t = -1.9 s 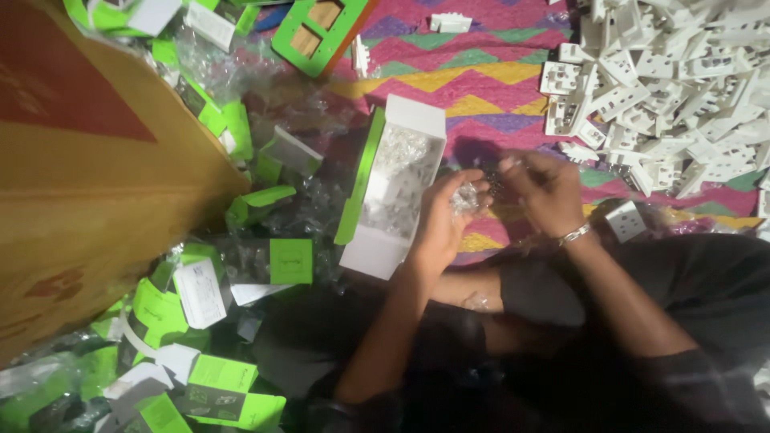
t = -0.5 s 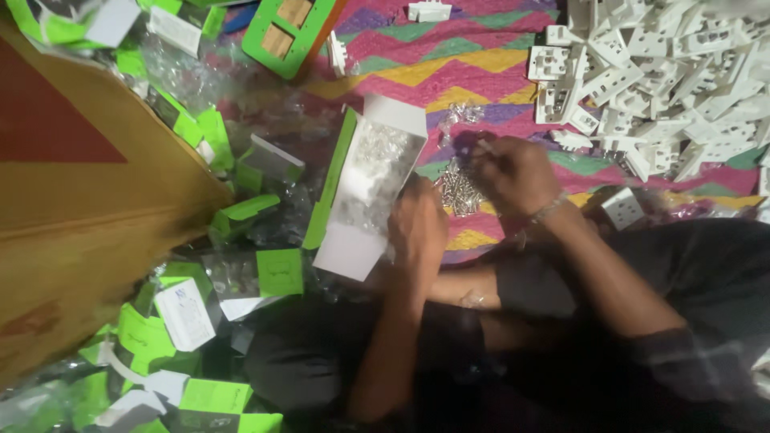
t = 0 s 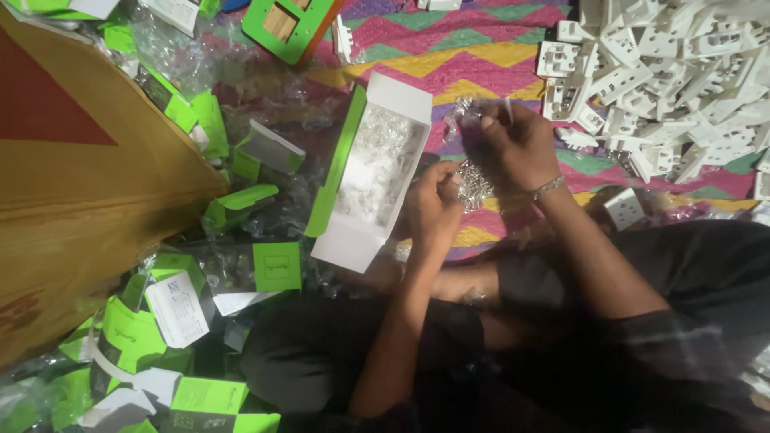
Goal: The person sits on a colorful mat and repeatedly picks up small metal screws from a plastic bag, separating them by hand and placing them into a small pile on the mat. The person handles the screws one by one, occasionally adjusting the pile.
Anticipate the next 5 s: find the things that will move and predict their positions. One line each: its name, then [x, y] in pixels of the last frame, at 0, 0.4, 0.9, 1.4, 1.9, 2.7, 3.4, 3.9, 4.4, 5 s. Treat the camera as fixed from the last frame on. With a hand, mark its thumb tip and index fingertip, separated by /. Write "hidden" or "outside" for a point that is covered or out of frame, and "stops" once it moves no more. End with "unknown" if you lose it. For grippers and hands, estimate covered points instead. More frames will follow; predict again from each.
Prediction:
thin metal blade tool: [509, 112] [514, 185] [505, 173] [497, 161] hidden hidden [525, 149] [493, 146] [463, 143] [500, 158]
small clear screw packet: [484, 120] [496, 200] [482, 190] [472, 180] [484, 197] [504, 206] hidden hidden hidden hidden
small clear screw packet: hidden hidden hidden hidden hidden hidden hidden hidden [463, 124] [507, 178]
left hand: [457, 180]/[454, 168] [467, 184]/[463, 166] [481, 192]/[482, 187] [470, 182]/[474, 175] [473, 198]/[484, 185] [503, 224]/[510, 226] [468, 202]/[467, 200] [472, 223]/[452, 224] [465, 177]/[457, 173] [504, 181]/[510, 172]
right hand: [484, 124]/[487, 120] [531, 199]/[523, 182] [489, 186]/[490, 194] [496, 179]/[493, 171] [485, 203]/[492, 184] [514, 157]/[513, 172] [511, 157]/[519, 171] [487, 146]/[495, 120] [462, 149]/[462, 133] [517, 176]/[524, 161]

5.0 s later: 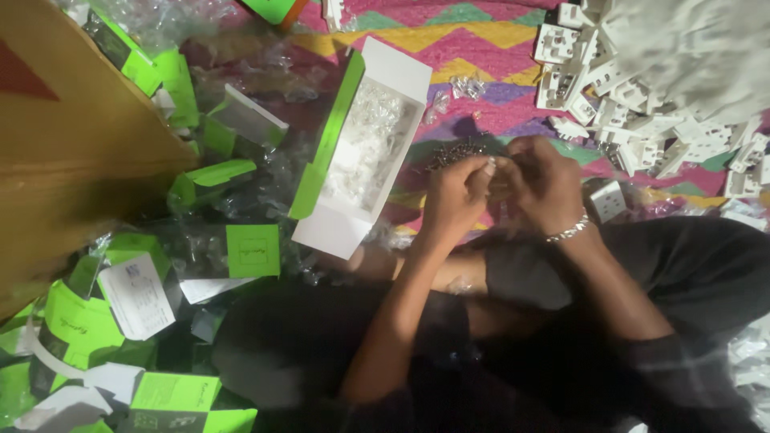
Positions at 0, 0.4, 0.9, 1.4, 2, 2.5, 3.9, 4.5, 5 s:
thin metal blade tool: [488, 145] [514, 157] [483, 166] hidden hidden hidden [487, 162] [493, 152] hidden
small clear screw packet: [493, 166] [491, 170] [472, 168] [512, 187] [485, 177] hidden hidden hidden hidden
left hand: [491, 168]/[496, 160] [489, 177]/[487, 172] [467, 162]/[472, 159] [496, 195]/[505, 180] [486, 180]/[491, 184] [494, 215]/[488, 222] [459, 165]/[457, 153] [454, 161]/[451, 163] [461, 162]/[454, 161]
right hand: [503, 164]/[512, 149] [497, 171]/[502, 159] [496, 181]/[488, 157] [516, 130]/[512, 113] [484, 176]/[479, 174] [530, 116]/[527, 137] [486, 182]/[484, 158] [481, 169]/[482, 159] [519, 140]/[516, 141]

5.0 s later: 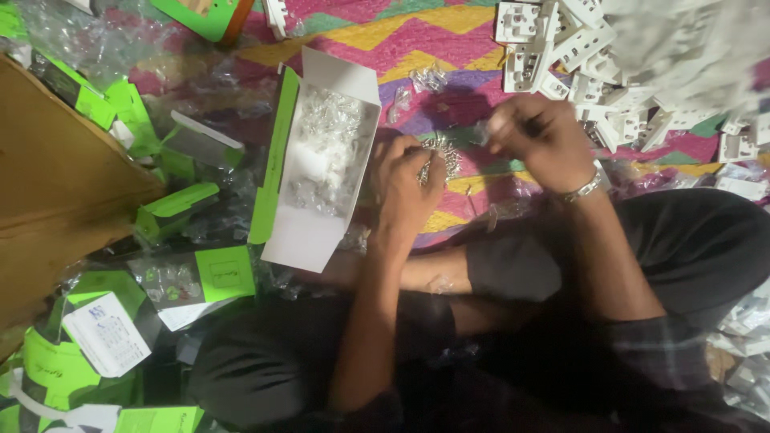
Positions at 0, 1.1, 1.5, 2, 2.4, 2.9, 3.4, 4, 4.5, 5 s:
thin metal blade tool: hidden hidden hidden hidden hidden [475, 141] [476, 123] [477, 102] hidden hidden
small clear screw packet: [484, 131] [406, 185] [432, 154] [435, 161] [468, 179] [444, 160] hidden hidden hidden hidden
small clear screw packet: hidden hidden hidden hidden hidden hidden hidden hidden [457, 72] [454, 167]
left hand: [435, 154]/[430, 154] [408, 188]/[400, 166] [425, 163]/[415, 145] [429, 157]/[430, 149] [453, 191]/[461, 175] [442, 160]/[449, 159] [470, 200]/[470, 201] [441, 172]/[434, 180] [438, 174]/[438, 171] [458, 165]/[458, 152]
right hand: [492, 125]/[490, 127] [415, 196]/[414, 180] [440, 166]/[435, 158] [443, 167]/[429, 152] [462, 128]/[457, 121] [444, 157]/[442, 152] [525, 85]/[519, 104] [457, 111]/[468, 88] [465, 83]/[476, 91] [460, 175]/[460, 171]

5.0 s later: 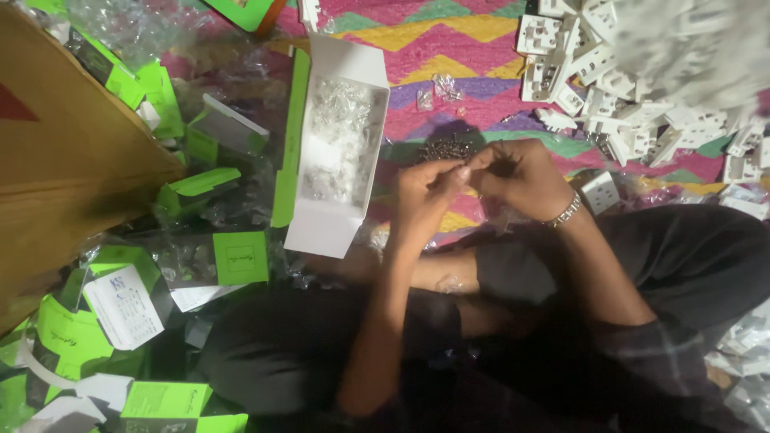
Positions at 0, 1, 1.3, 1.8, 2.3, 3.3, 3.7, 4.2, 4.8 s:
thin metal blade tool: hidden hidden hidden hidden hidden [507, 94] [494, 82] [503, 88] [512, 132]
small clear screw packet: [467, 171] [453, 165] [450, 163] [477, 165] hidden hidden hidden hidden hidden
small clear screw packet: hidden hidden hidden hidden hidden hidden [466, 91] [470, 97] [484, 143]
left hand: [471, 169]/[471, 157] [483, 189]/[483, 168] [460, 165]/[436, 137] [479, 175]/[470, 184] [467, 205]/[462, 208] [450, 164]/[449, 162] [442, 169]/[451, 145] [454, 155]/[450, 156] [446, 153]/[445, 149]
right hand: [471, 179]/[472, 175] [507, 113]/[497, 119] [459, 165]/[451, 159] [475, 137]/[473, 158] [523, 97]/[519, 96] [484, 108]/[497, 111] [474, 93]/[482, 94] [473, 94]/[478, 102] [497, 145]/[507, 141]

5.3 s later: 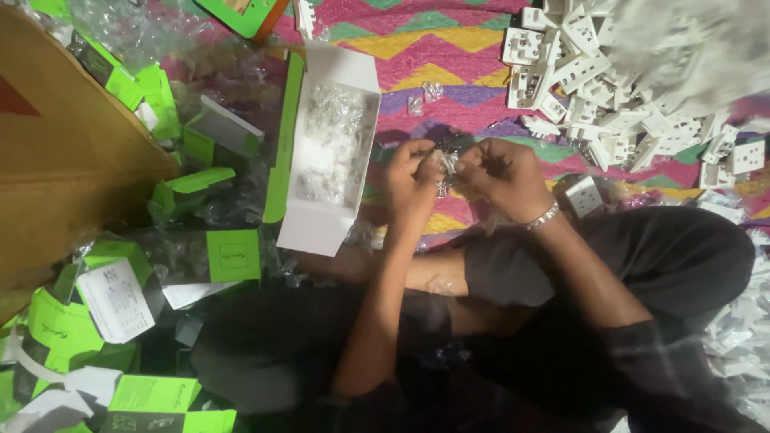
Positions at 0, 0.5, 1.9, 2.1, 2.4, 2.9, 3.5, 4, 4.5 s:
thin metal blade tool: [482, 151] [466, 163] hidden hidden hidden hidden hidden hidden hidden
left hand: [436, 157]/[431, 145] [437, 156]/[437, 146] [445, 161]/[447, 159] [451, 164]/[453, 164] [455, 175]/[449, 177] [438, 154]/[440, 153] [451, 163]/[441, 147] [443, 164]/[446, 155] [488, 224]/[484, 222]
right hand: [462, 167]/[464, 164] [453, 175]/[459, 174] [456, 165]/[456, 165] [462, 166]/[461, 166] [455, 170]/[456, 169] [461, 178]/[457, 147] [464, 161]/[451, 145] [445, 169]/[441, 155] [504, 110]/[492, 138]

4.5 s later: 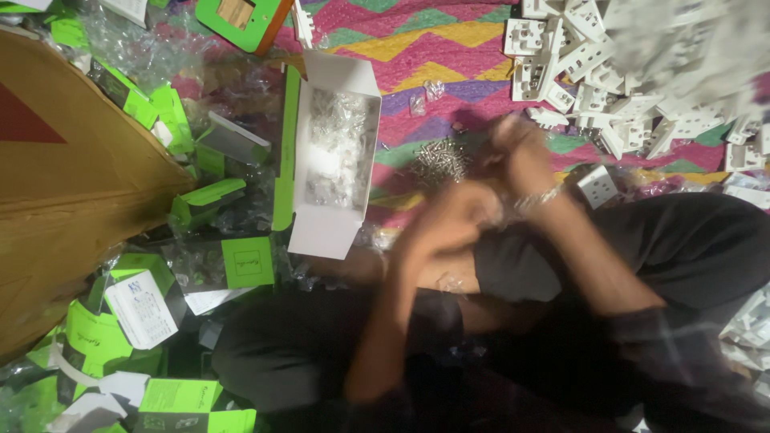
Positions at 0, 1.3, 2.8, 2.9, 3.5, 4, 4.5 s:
thin metal blade tool: hidden hidden [461, 76] [453, 77] hidden hidden [468, 148]
small clear screw packet: hidden hidden [444, 89] [442, 90] [471, 149] [465, 152] [456, 156]
left hand: [500, 218]/[496, 216] [517, 195]/[508, 183] [455, 138]/[450, 128] [456, 136]/[449, 126] [468, 152]/[468, 148] [464, 159]/[465, 154] [451, 149]/[452, 145]
right hand: [511, 102]/[499, 131] [485, 129]/[487, 102] [445, 97]/[461, 81] [441, 93]/[453, 83] [476, 157]/[478, 154] [473, 150]/[475, 155] [480, 163]/[475, 153]

